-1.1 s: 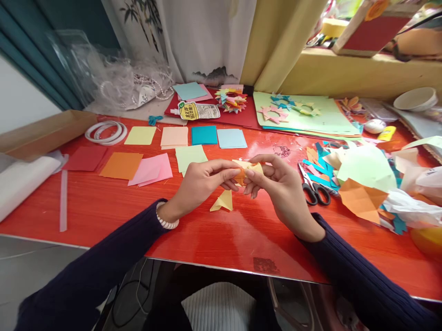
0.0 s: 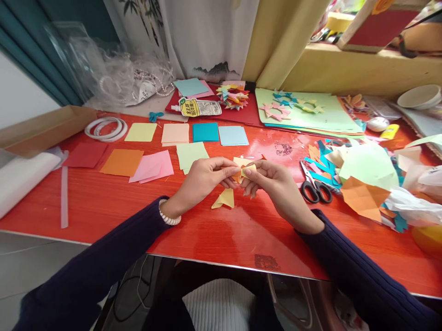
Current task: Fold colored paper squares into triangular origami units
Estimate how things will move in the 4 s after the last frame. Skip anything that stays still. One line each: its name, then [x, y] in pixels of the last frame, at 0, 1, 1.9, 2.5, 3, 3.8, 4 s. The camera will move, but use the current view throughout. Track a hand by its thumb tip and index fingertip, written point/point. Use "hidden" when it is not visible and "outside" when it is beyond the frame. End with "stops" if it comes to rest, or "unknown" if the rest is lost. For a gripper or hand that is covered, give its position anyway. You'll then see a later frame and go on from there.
yellow and orange origami cluster: [243, 169] [253, 171] [253, 169] [254, 174] [252, 172] [262, 167] [264, 172]
folded yellow origami unit: [224, 199] [224, 199] [224, 199] [252, 184] [250, 182] hidden hidden
left hand: [241, 169]/[242, 171] [243, 170]/[241, 173] [246, 198]/[246, 149] [256, 199]/[250, 155] [256, 188]/[261, 160] [253, 166]/[260, 163] [254, 166]/[264, 171]
right hand: [245, 169]/[245, 176] [264, 164]/[258, 163] [261, 182]/[265, 143] [250, 196]/[252, 154] [251, 178]/[242, 169] [258, 171]/[259, 165] [259, 174]/[256, 171]

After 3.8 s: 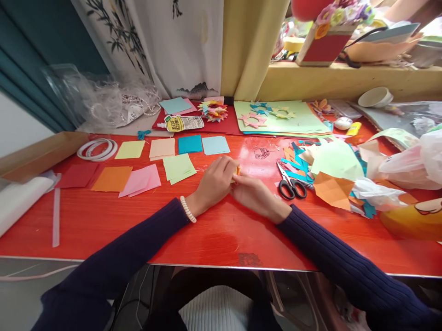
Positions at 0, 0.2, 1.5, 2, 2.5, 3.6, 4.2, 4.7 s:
stack of yellow paper squares: [130, 150] [130, 150] [130, 150] [130, 150] [130, 150] [224, 163] [222, 175] [223, 174]
left hand: [231, 171]/[237, 168] [232, 171]/[240, 175] [217, 163]/[227, 144] [164, 128]/[167, 108] [136, 154]/[134, 147] [226, 176]/[225, 153] [215, 167]/[210, 166] [215, 167]/[214, 163]
right hand: [232, 175]/[232, 169] [233, 178]/[230, 175] [332, 144]/[333, 142] [357, 133]/[366, 121] unknown

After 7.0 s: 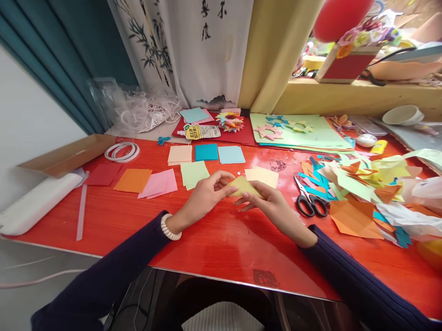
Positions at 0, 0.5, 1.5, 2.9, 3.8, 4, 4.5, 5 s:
single yellow paper square: [242, 187] [241, 185] [241, 186] [244, 185] [251, 183] [251, 183] [245, 178] [228, 163]
left hand: [238, 187]/[235, 181] [239, 189]/[240, 182] [239, 188]/[238, 185] [237, 186]/[235, 187] [236, 185]/[236, 187] [237, 186]/[236, 187] [232, 181]/[232, 182] [217, 168]/[217, 170]
right hand: [245, 194]/[236, 187] [246, 189]/[239, 188] [248, 191]/[240, 188] [251, 189]/[243, 185] [245, 189]/[254, 206] [246, 188]/[258, 206] [253, 183]/[262, 202] [272, 173]/[266, 183]

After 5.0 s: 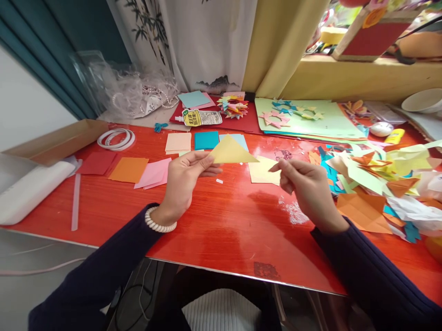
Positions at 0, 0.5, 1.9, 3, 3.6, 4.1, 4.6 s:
single yellow paper square: [231, 152] [248, 174] [252, 185] [247, 180] stops
left hand: [217, 157]/[218, 159] [232, 170]/[231, 172] [237, 195]/[247, 193] [244, 184]/[241, 180] [244, 185]/[239, 185] stops
right hand: [278, 163]/[271, 175] [260, 181]/[250, 182] [257, 178]/[247, 173] [251, 185]/[241, 186] [250, 187]/[244, 191] stops

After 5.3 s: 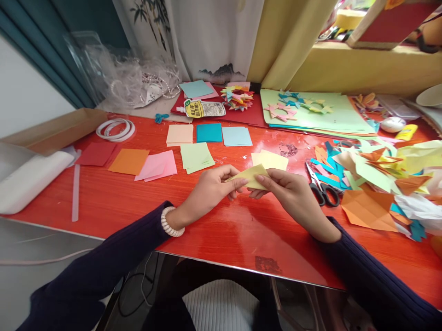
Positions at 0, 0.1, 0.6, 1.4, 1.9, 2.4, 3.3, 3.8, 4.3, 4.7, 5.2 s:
single yellow paper square: [253, 177] [255, 176] [257, 166] [253, 164] [241, 158] [246, 179] [234, 189] [234, 186] stops
left hand: [250, 180]/[244, 185] [249, 180]/[243, 188] [247, 173]/[243, 182] [245, 174]/[242, 183] [232, 161]/[226, 174] [236, 171]/[239, 160] [218, 198]/[226, 192] [217, 204]/[228, 198] [216, 205]/[231, 198] stops
right hand: [256, 178]/[251, 185] [257, 177]/[252, 184] [249, 178]/[259, 199] [267, 167]/[273, 194] [301, 147]/[279, 155] [259, 179]/[257, 166] [252, 206]/[239, 199] [247, 199]/[239, 200] [240, 195]/[238, 196] [239, 193]/[239, 195] [241, 195]/[239, 185]

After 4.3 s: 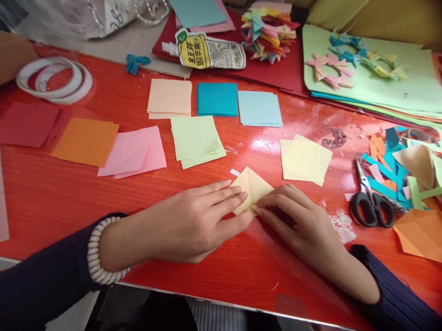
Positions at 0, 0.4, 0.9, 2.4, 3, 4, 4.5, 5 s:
single yellow paper square: [250, 191] [251, 191] [251, 193] [250, 200] [250, 200] [250, 199] [249, 206] [255, 207]
left hand: [226, 227]/[248, 214] [226, 227]/[251, 216] [228, 223]/[250, 215] [217, 223]/[232, 228] [221, 225]/[244, 226] [222, 225]/[242, 227] [224, 220]/[226, 221] [211, 213]/[240, 215]
right hand: [262, 209]/[258, 209] [260, 205]/[260, 208] [261, 206]/[260, 192] [257, 220]/[256, 220] [257, 214]/[257, 214] [264, 211]/[265, 210] [273, 233]/[256, 217] [272, 225]/[256, 224]

